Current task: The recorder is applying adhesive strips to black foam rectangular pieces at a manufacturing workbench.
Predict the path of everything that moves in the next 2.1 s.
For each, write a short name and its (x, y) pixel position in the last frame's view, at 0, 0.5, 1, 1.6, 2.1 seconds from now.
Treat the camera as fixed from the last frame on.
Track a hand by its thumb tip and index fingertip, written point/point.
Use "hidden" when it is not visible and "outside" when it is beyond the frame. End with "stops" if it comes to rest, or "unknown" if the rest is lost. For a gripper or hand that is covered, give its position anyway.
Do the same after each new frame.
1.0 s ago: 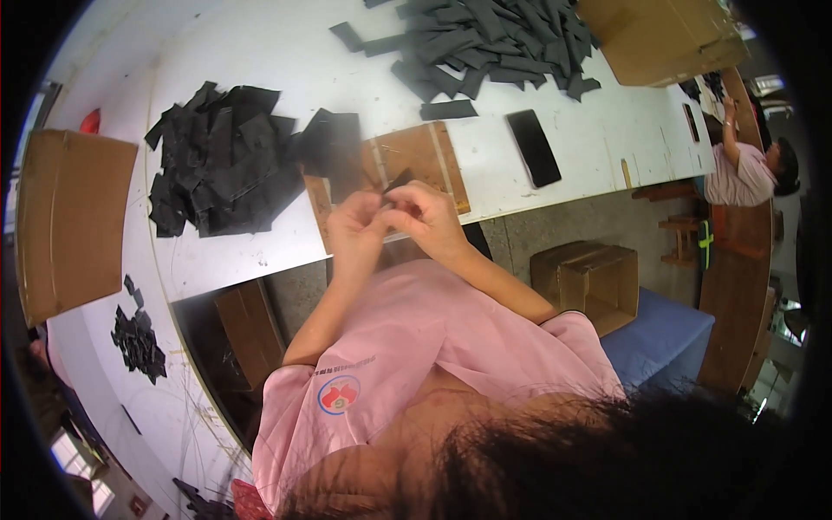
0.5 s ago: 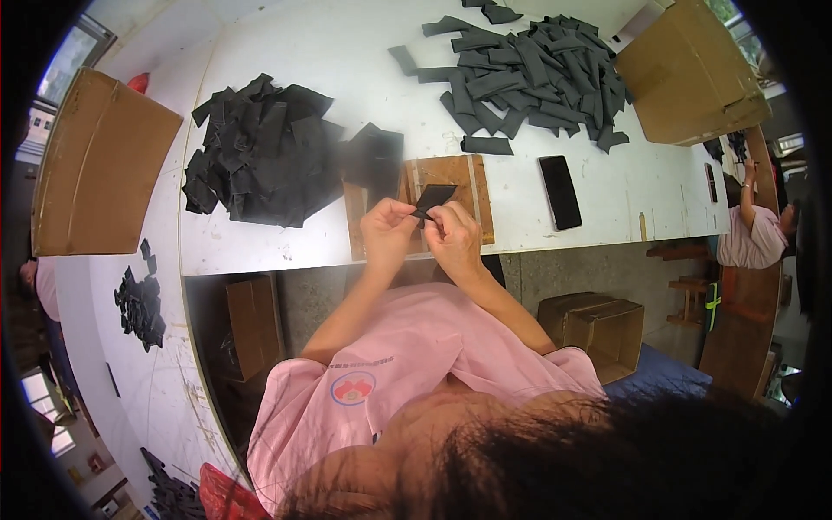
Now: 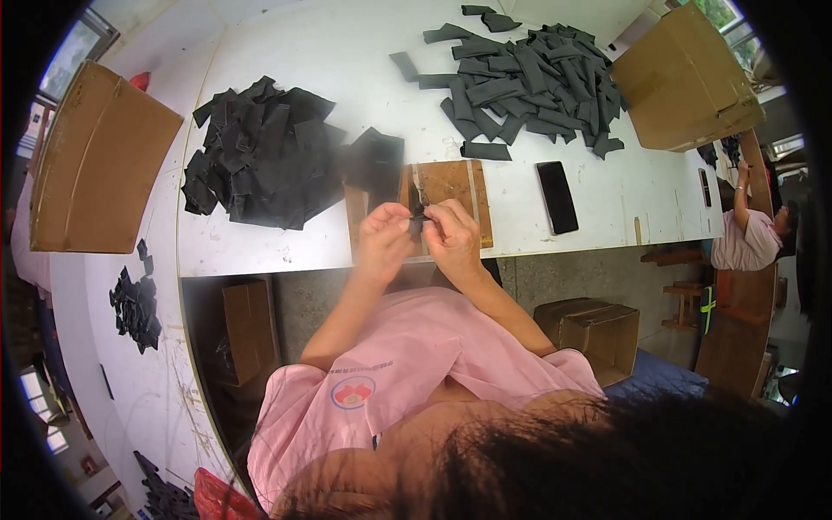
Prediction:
small black rectangular piece: (417, 220) (429, 199) (435, 224) (427, 215) (404, 184)
left hand: (409, 224)/(404, 211) (405, 219)/(406, 203) (433, 239)/(441, 209) (410, 213)/(418, 193) (383, 179)/(398, 164)
right hand: (430, 223)/(431, 215) (424, 224)/(426, 232) (451, 210)/(445, 216) (432, 192)/(436, 202) (416, 167)/(417, 184)

